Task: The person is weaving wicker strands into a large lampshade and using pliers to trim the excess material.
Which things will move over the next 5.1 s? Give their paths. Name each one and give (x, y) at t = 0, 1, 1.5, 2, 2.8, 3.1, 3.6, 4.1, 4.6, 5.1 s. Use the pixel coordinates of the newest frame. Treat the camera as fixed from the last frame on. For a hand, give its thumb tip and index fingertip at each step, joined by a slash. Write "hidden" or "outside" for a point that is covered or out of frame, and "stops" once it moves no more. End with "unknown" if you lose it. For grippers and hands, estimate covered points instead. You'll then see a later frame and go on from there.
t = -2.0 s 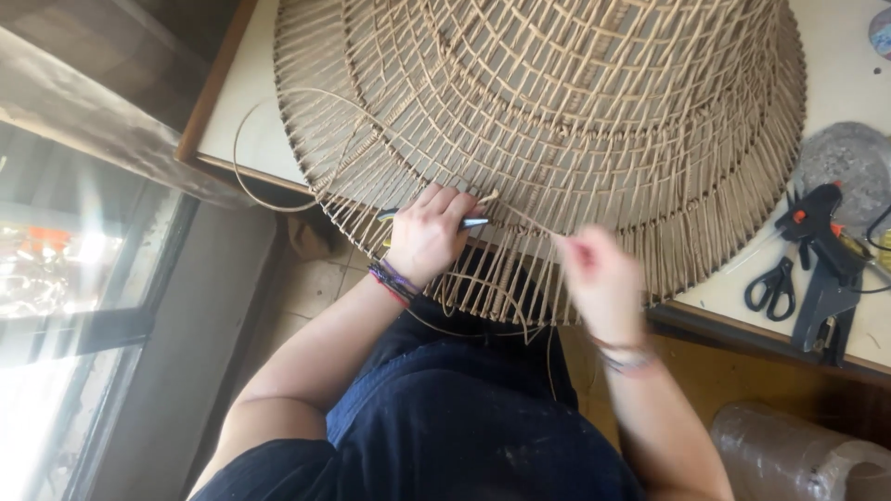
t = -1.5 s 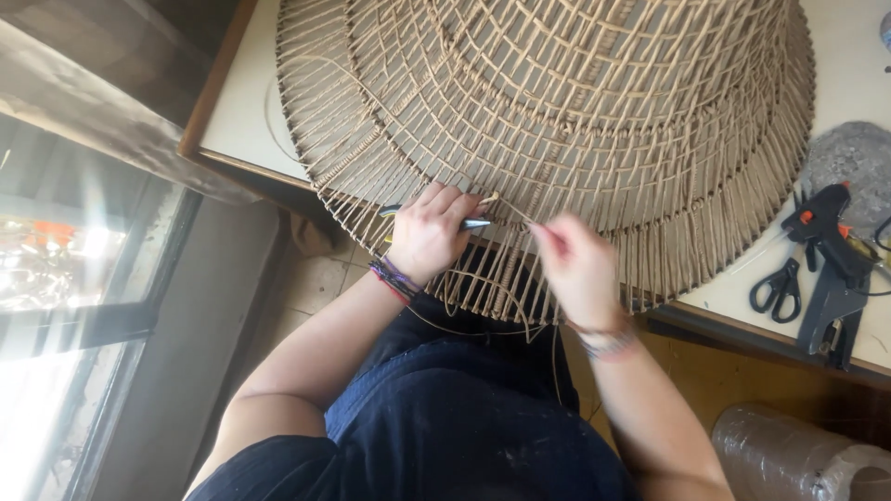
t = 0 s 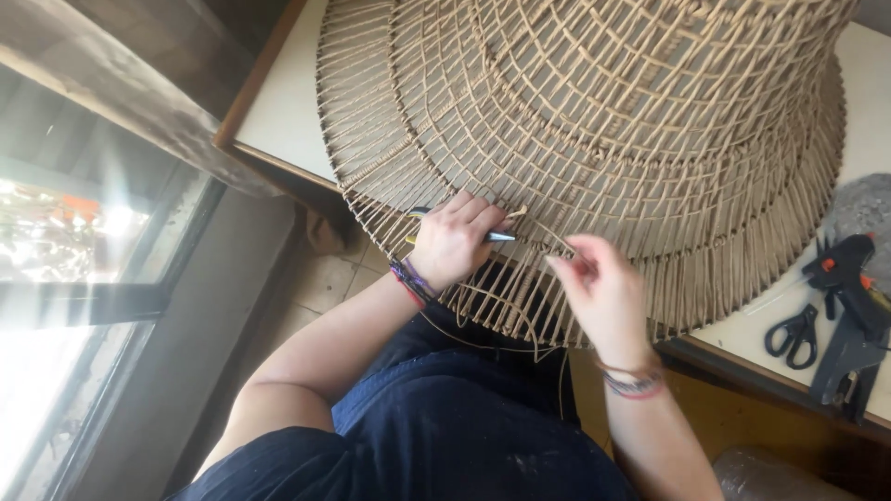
large woven wicker lampshade: (592, 132) (543, 119) (543, 119) (549, 128) (553, 126) (561, 132) (571, 136) (575, 155) stops
yellow and black needle-nose pliers: (466, 234) (387, 157) (401, 150) (415, 145) (376, 166) (374, 169) (395, 124) (378, 138) (385, 169) (409, 212)
long wicker strand: (557, 242) (546, 235) (545, 231) (453, 122) (428, 151) (423, 154) (438, 106) (412, 108) (550, 244) (548, 244)
left hand: (506, 222)/(497, 224) (410, 147)/(416, 151) (421, 137)/(419, 128) (438, 152)/(444, 121) (410, 158)/(425, 122) (416, 166)/(422, 124) (429, 112)/(431, 98) (409, 127)/(412, 91) (414, 154)/(434, 119) (446, 202)/(482, 180)
right hand: (552, 256)/(564, 245) (575, 240)/(583, 255) (571, 239)/(582, 260) (454, 180)/(445, 143) (446, 189)/(436, 137) (433, 195)/(437, 140) (434, 201)/(431, 139) (462, 212)/(467, 162) (569, 271)/(579, 267) (569, 253)/(586, 290)

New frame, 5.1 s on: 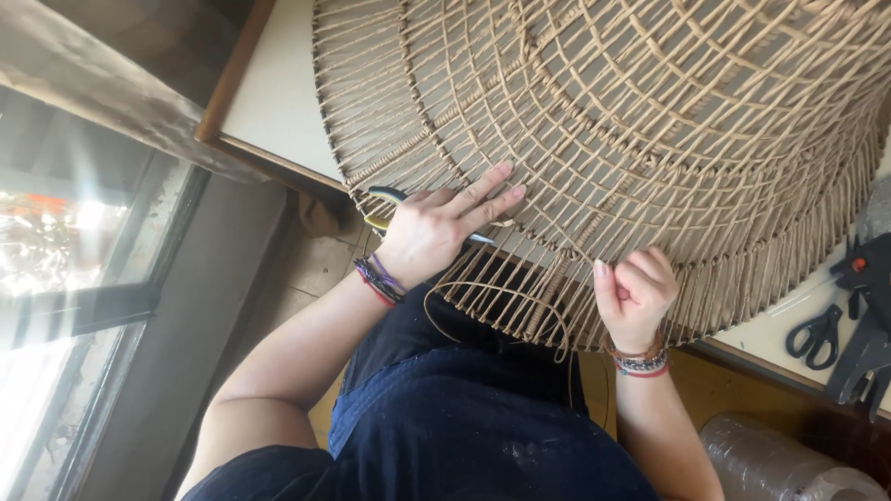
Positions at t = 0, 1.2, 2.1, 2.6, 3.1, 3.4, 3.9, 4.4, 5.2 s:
yellow and black needle-nose pliers: (434, 223) (396, 176) (446, 239) (456, 242) (451, 247) (437, 256) (459, 256) (458, 254) (500, 305)
long wicker strand: (585, 256) (581, 253) (590, 246) (594, 245) (604, 244) (608, 248) (599, 245) (594, 251) (506, 364)
left hand: (475, 211)/(519, 189) (432, 154)/(475, 135) (485, 224)/(529, 200) (473, 229)/(527, 190) (469, 233)/(527, 196) (444, 240)/(482, 196) (472, 237)/(533, 200) (470, 236)/(538, 201) (523, 262)/(547, 235)
right hand: (602, 260)/(617, 298) (601, 258)/(629, 295) (612, 250)/(634, 286) (614, 249)/(639, 291) (620, 245)/(641, 288) (631, 241)/(645, 286) (614, 247)/(640, 288) (608, 253)/(635, 294) (523, 417)/(528, 383)

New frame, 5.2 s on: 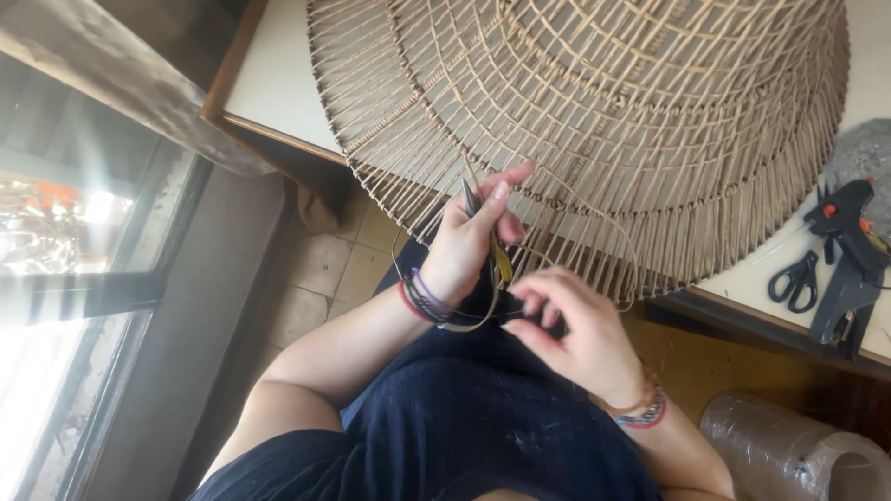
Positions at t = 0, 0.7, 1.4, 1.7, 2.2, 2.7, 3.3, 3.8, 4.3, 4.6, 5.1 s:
large woven wicker lampshade: (579, 120) (579, 120) (579, 120) (579, 120) (579, 120) (579, 120) (579, 120) (580, 116) (582, 99) (592, 94) (596, 104)
yellow and black needle-nose pliers: (486, 231) (560, 258) (706, 255) (695, 254) (637, 220) (595, 222) (682, 282) (623, 246) (707, 260) (708, 245) (635, 259)
long wicker strand: (494, 285) (528, 206) (544, 185) (551, 190) (557, 178) (550, 164) (639, 212) (590, 191) (624, 205) (633, 208) (577, 204)
left hand: (503, 185)/(525, 165) (519, 200)/(552, 207) (528, 179)/(521, 175) (533, 184)/(539, 166) (539, 181)/(542, 174) (538, 162)/(537, 158) (631, 196)/(634, 186) (582, 180)/(567, 194) (581, 201)/(563, 143) (525, 153)/(498, 101) (458, 111)/(429, 29)
right hand: (512, 324)/(515, 293) (553, 286)/(564, 244) (690, 285)/(670, 274) (689, 285)/(679, 277) (648, 243)/(631, 252) (610, 249)/(583, 256) (682, 304)/(683, 287) (634, 273)/(611, 273) (712, 286)/(731, 270) (710, 255)/(717, 232) (637, 267)/(636, 260)

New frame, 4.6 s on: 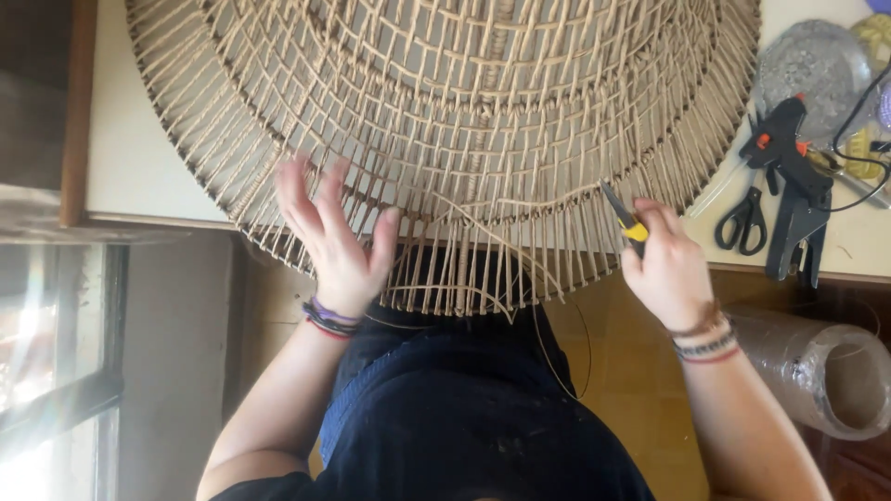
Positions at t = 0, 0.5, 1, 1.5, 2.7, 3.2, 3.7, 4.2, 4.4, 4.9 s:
large woven wicker lampshade: (445, 125) (462, 125) (386, 133) (386, 133) (420, 144) (419, 140) (429, 149) (441, 147) (441, 140) (431, 137)
yellow and black needle-nose pliers: (632, 230) (559, 264) (482, 283) (422, 273) (450, 270) (446, 259) (605, 303) (490, 282) (478, 271) (580, 298)
long wicker strand: (550, 205) (488, 217) (397, 230) (373, 209) (387, 218) (403, 212) (510, 235) (416, 237) (421, 231) (496, 234)
left hand: (391, 209)/(342, 161) (312, 174)/(249, 89) (387, 236)/(390, 236) (367, 199)/(356, 201) (383, 221)/(376, 231) (396, 225)/(389, 230) (423, 241)/(389, 185) (411, 239)/(405, 245) (410, 231)/(397, 239) (403, 230)/(376, 231)
right hand: (635, 240)/(638, 214) (562, 272)/(561, 264) (478, 315)/(475, 302) (440, 321)/(408, 307) (471, 310)/(437, 291) (477, 300)/(437, 291) (622, 329)/(623, 313) (511, 328)/(477, 305) (501, 318)/(466, 301) (592, 328)/(597, 298)

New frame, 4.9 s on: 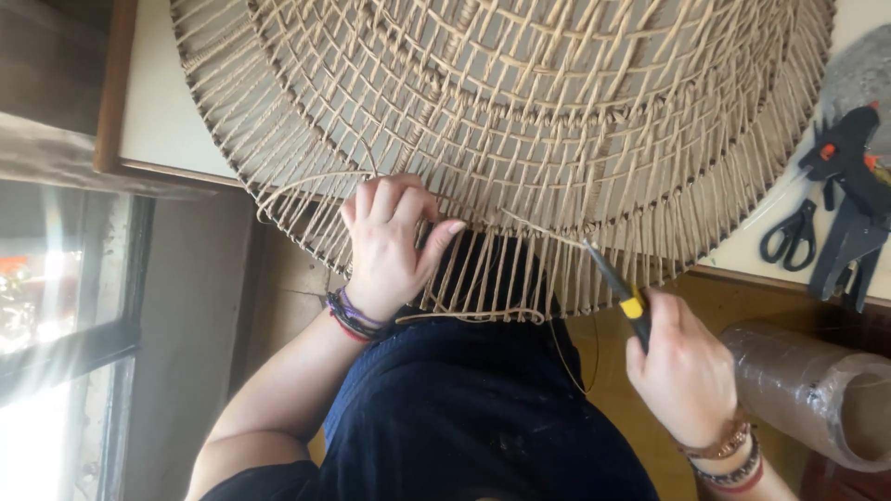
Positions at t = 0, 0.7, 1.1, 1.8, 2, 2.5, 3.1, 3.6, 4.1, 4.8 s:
large woven wicker lampshade: (504, 128) (521, 130) (519, 138) (509, 133) (514, 136) (528, 139) (515, 126) (527, 134) stops
yellow and black needle-nose pliers: (629, 303) (562, 268) (565, 259) (710, 292) (719, 306) (586, 275) (597, 256) (626, 283) (614, 258) (607, 250)
long wicker strand: (543, 231) (519, 218) (516, 217) (611, 227) (621, 262) (534, 239) (530, 249) (576, 243) (567, 223) (567, 219)
left hand: (463, 224)/(431, 223) (510, 221)/(495, 237) (517, 222)/(498, 237) (509, 241)/(498, 185) (560, 272)/(607, 245) (525, 236)/(520, 242) (526, 236)/(513, 221) (585, 242)/(560, 249) (553, 222)/(538, 249) (565, 218)/(544, 249)
right hand: (640, 335)/(648, 305) (588, 312)/(543, 294) (602, 301)/(553, 285) (730, 323)/(728, 295) (740, 329)/(731, 289) (605, 316)/(574, 295) (619, 283)/(617, 266) (644, 320)/(619, 292) (648, 302)/(608, 298) (653, 293)/(590, 272)

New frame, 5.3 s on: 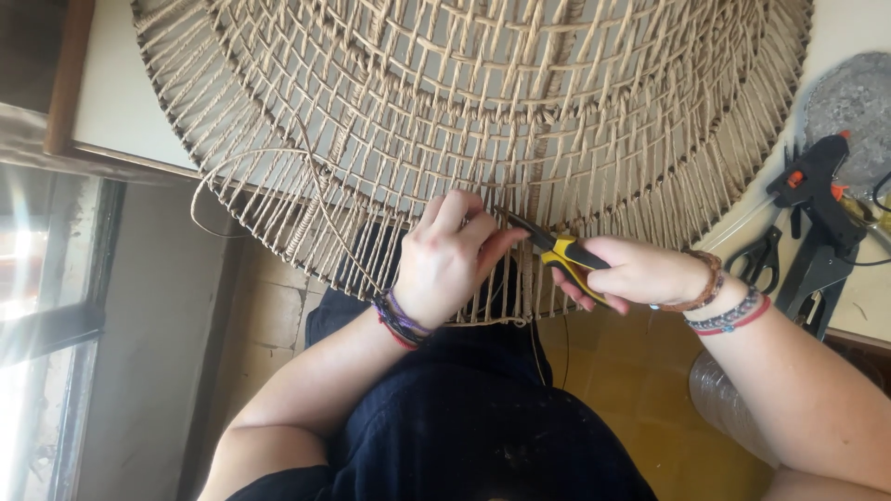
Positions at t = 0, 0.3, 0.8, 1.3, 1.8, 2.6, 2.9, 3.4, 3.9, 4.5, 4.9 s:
large woven wicker lampshade: (473, 132) (467, 138) (449, 140) (451, 141) (455, 130) (451, 83) (437, 70) (434, 119) (425, 109) (422, 107) (415, 92)
yellow and black needle-nose pliers: (558, 249) (567, 252) (742, 288) (408, 260) (434, 276) (360, 251) (291, 202) (313, 200) (310, 201) (319, 196) (317, 193)
long wicker strand: (504, 216) (497, 219) (604, 222) (548, 229) (541, 215) (459, 208) (405, 196) (410, 190) (410, 194) (427, 208) (517, 237)
left hand: (516, 230)/(482, 243) (459, 265)/(480, 246) (448, 267)/(470, 254) (424, 270)/(432, 268) (456, 281)/(443, 262) (386, 263)/(382, 241) (311, 221)/(322, 204) (337, 211)/(335, 194) (338, 208)/(331, 195) (344, 205)/(332, 193) (341, 199)/(331, 188)
right hand: (593, 285)/(565, 297) (591, 283)/(592, 252) (742, 327)/(764, 280) (546, 252)/(575, 219) (556, 217)/(566, 225) (468, 223)/(493, 247) (409, 213)/(429, 241) (417, 200)/(445, 231) (404, 208)/(426, 209) (433, 223)/(457, 221) (531, 250)/(534, 252)

